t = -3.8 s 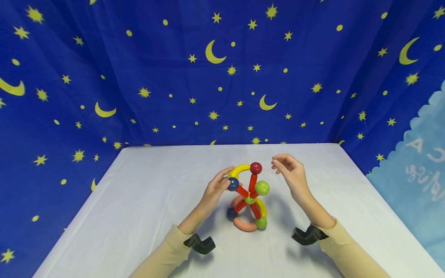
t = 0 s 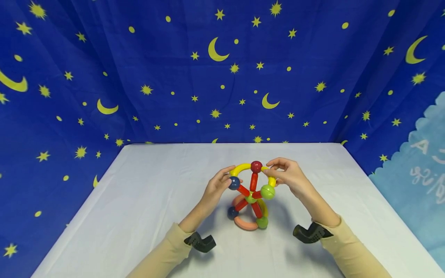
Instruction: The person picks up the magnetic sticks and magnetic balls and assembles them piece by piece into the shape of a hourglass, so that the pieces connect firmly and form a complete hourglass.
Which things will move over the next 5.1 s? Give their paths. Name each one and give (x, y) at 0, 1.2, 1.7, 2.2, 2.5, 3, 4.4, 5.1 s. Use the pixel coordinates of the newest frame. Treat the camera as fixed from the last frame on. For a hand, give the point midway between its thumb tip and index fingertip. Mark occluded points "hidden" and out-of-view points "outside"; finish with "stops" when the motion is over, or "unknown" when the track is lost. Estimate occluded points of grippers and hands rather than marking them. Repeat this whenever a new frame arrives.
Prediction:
yellow curved magnetic stick: hidden hidden (230, 181) (244, 182) (262, 177) (287, 176) (256, 194) hidden
right hand: (264, 170) (243, 164) (247, 176) (246, 181) (263, 177) (287, 177) (255, 197) unknown

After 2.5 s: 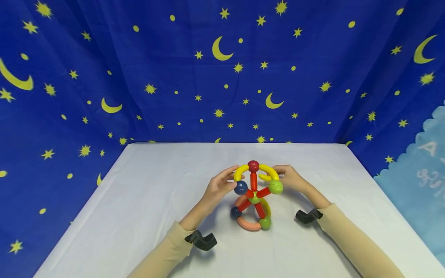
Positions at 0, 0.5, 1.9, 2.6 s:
yellow curved magnetic stick: (265, 178) (291, 176) (259, 195) hidden
right hand: (266, 177) (291, 178) (259, 198) unknown

